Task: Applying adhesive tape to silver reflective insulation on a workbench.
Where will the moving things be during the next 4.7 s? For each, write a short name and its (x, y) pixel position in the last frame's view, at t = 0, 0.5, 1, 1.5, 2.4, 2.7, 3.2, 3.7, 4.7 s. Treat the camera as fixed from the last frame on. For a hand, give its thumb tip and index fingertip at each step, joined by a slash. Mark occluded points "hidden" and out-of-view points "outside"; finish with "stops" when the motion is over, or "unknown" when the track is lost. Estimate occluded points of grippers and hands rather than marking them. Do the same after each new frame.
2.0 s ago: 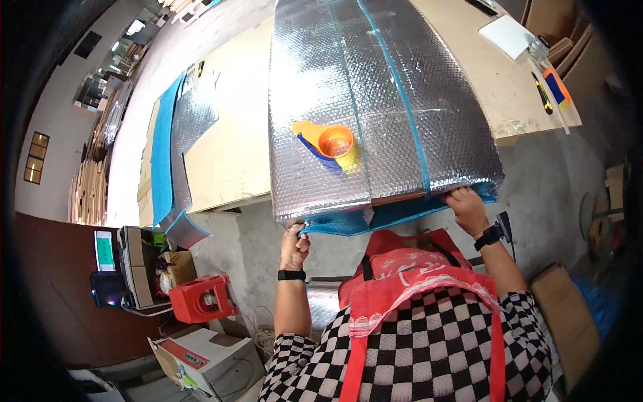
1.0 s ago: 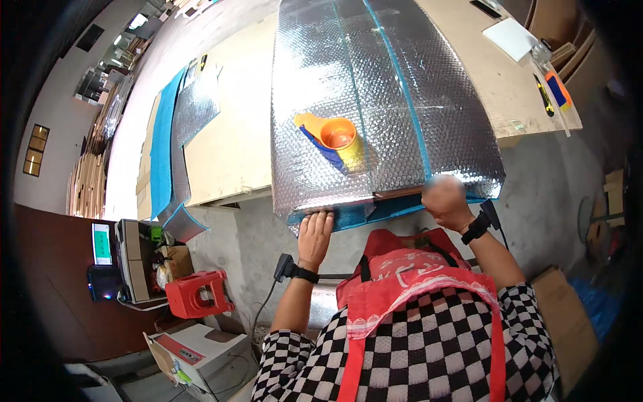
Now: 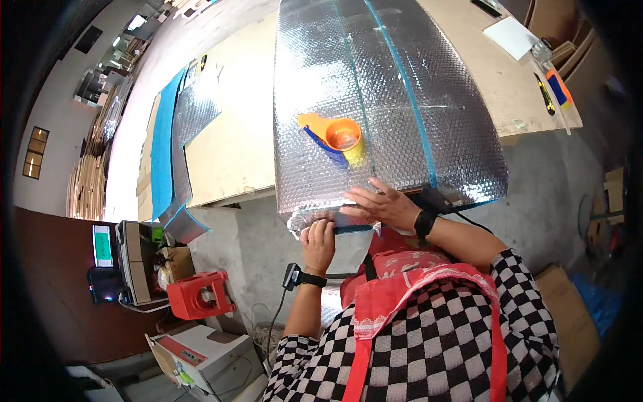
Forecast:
left hand: (330, 232)/(330, 221) (330, 230)/(332, 215) (330, 227)/(331, 213) (316, 232)/(315, 221) (299, 226)/(300, 220) (299, 227)/(299, 220) (326, 225)/(328, 216) (324, 226)/(327, 219) (336, 224)/(341, 215)
right hand: (368, 210)/(346, 207) (371, 228)/(355, 215) (350, 222)/(351, 216) (351, 215)/(351, 213) (355, 217)/(354, 213) (358, 211)/(341, 198) (368, 220)/(351, 201) (449, 211)/(441, 200) (434, 218)/(431, 204)

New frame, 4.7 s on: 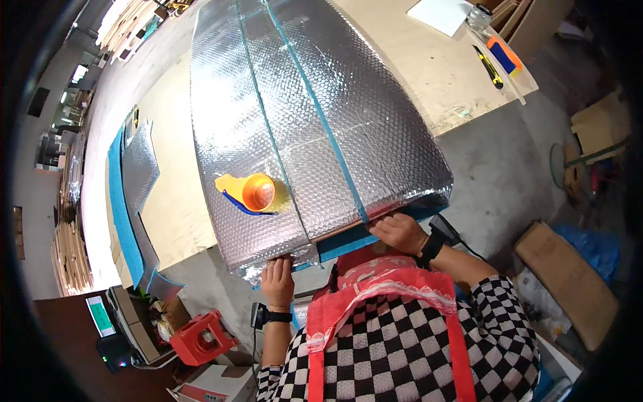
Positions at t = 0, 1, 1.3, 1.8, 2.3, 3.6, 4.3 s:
panel wrapped in silver insulation: (301, 133) (303, 125) (306, 125) (282, 136) (261, 151) (253, 97) (213, 146)
left hand: (285, 267)/(287, 257) (284, 270)/(283, 261) (284, 269)/(283, 259) (286, 268)/(287, 259) (289, 265)/(289, 258) (287, 269)/(272, 263) (266, 253)/(264, 248)
right hand: (381, 240)/(373, 229) (398, 226)/(383, 220) (384, 210)/(365, 200) (386, 223)/(364, 217) (383, 218)/(367, 220) (388, 227)/(373, 223) (260, 214)/(267, 191)

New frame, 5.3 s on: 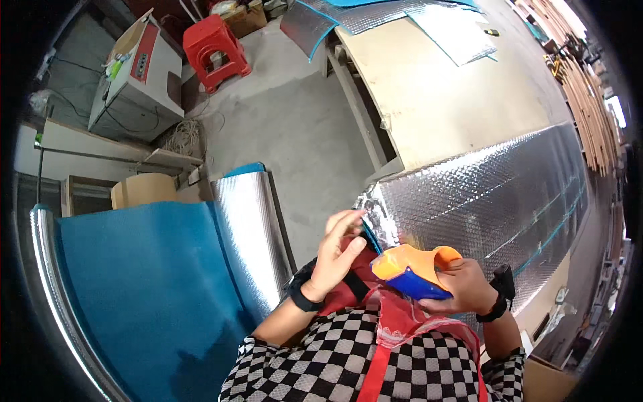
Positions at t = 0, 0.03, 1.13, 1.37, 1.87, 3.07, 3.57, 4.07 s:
orange and blue tape dispenser: (417, 273) (413, 272) (480, 217) (461, 207) (455, 204) (436, 318) (478, 295) (468, 267)
left hand: (362, 233)/(355, 209) (362, 238)/(361, 216) (368, 203)/(369, 193) (408, 241)/(412, 212) (428, 245)/(433, 219) (392, 279)/(393, 262) (403, 304)/(406, 284) (431, 312)/(441, 287)
right hand: (422, 305)/(430, 278) (420, 304)/(428, 278) (487, 233)/(501, 218) (461, 216)/(485, 204) (456, 228)/(475, 215) (434, 348)/(454, 328) (477, 314)/(497, 301) (456, 285)/(465, 280)

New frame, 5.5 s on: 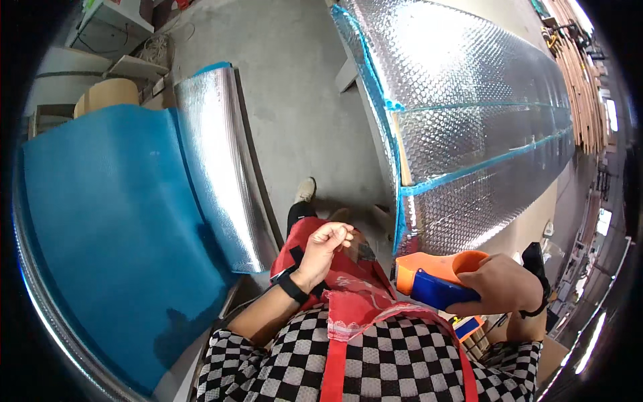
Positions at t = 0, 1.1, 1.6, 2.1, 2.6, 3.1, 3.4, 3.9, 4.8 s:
orange and blue tape dispenser: (439, 281) (419, 296) (465, 282) (467, 280) (496, 245) (464, 230) (465, 228) (496, 260) (435, 305)
panel wrapped in silver insulation: (477, 126) (481, 121) (488, 123) (489, 127) (495, 146) (508, 167) (508, 167) (506, 149) (485, 121)
left hand: (343, 230)/(350, 229) (405, 238)/(410, 233) (403, 238)/(387, 223) (423, 243)/(405, 224) (420, 247)/(391, 223) (447, 254)/(445, 223) (423, 251)/(408, 227) (414, 245)/(397, 238) (404, 295)/(409, 286)
right hand: (452, 317)/(475, 291) (426, 309)/(433, 289) (475, 297)/(482, 276) (477, 297)/(485, 275) (505, 261)/(510, 242) (468, 238)/(476, 226) (472, 243)/(486, 226) (504, 266)/(491, 263) (449, 322)/(443, 299)

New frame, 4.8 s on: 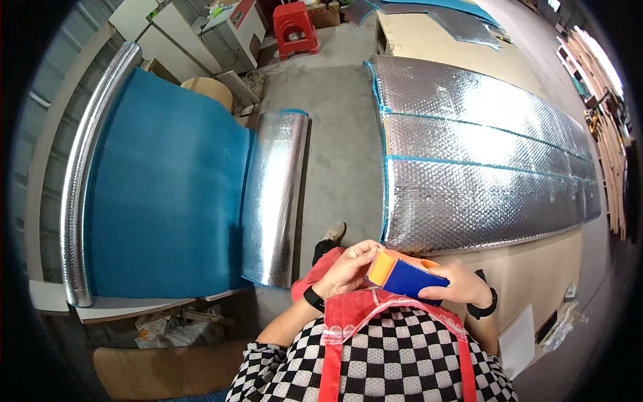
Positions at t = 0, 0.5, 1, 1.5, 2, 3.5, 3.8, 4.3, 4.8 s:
orange and blue tape dispenser: (407, 275) (419, 258) (461, 247) (442, 231) (430, 235) (438, 208) (409, 179) (427, 121) (444, 150)
panel wrapped in silver insulation: (487, 151) (487, 151) (487, 151) (487, 151) (487, 151) (487, 151) (487, 151) (487, 151) (466, 141)
left hand: (374, 248)/(383, 249) (351, 229)/(354, 225) (391, 237)/(395, 230) (409, 261)/(419, 230) (404, 256)/(422, 238) (322, 225)/(328, 217) (297, 187)/(303, 182) (339, 126)/(344, 101) (366, 104)/(392, 86)
right hand: (420, 296)/(419, 280) (427, 272)/(436, 255) (467, 256)/(483, 247) (432, 235)/(459, 227) (432, 249)/(447, 233) (463, 224)/(449, 216) (433, 199)/(415, 197) (435, 129)/(421, 132) (445, 156)/(433, 158)

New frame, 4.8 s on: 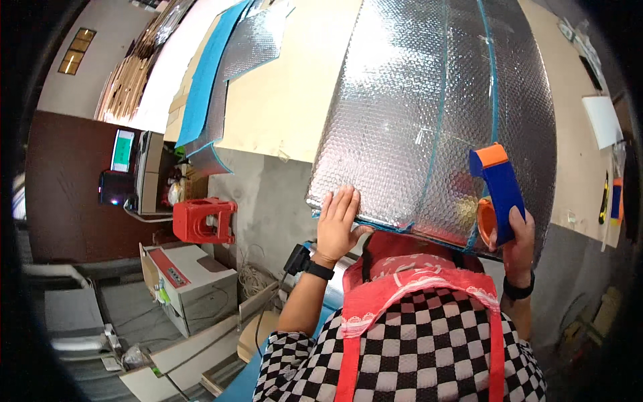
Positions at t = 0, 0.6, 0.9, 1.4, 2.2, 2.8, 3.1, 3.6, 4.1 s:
orange and blue tape dispenser: (497, 195) (381, 241) (346, 264) (342, 273) (313, 221) (336, 172) (326, 188) (348, 166) (491, 299)
panel wrapped in silver insulation: (442, 116) (425, 112) (397, 117) (397, 117) (397, 117) (375, 92) (379, 87) (376, 92) (419, 122)
left hand: (372, 230)/(358, 192) (328, 224)/(328, 207) (302, 223)/(314, 219) (313, 238)/(331, 238) (340, 203)/(340, 194) (335, 199)/(331, 188) (337, 194)/(340, 189) (337, 192)/(323, 178) (372, 223)/(375, 188)
right hand: (513, 208)/(498, 210) (380, 276)/(396, 259) (347, 296)/(362, 281) (342, 303)/(354, 291) (324, 250)/(326, 230) (339, 181)/(356, 152) (333, 194)/(335, 174) (357, 188)/(367, 172) (484, 313)/(481, 310)

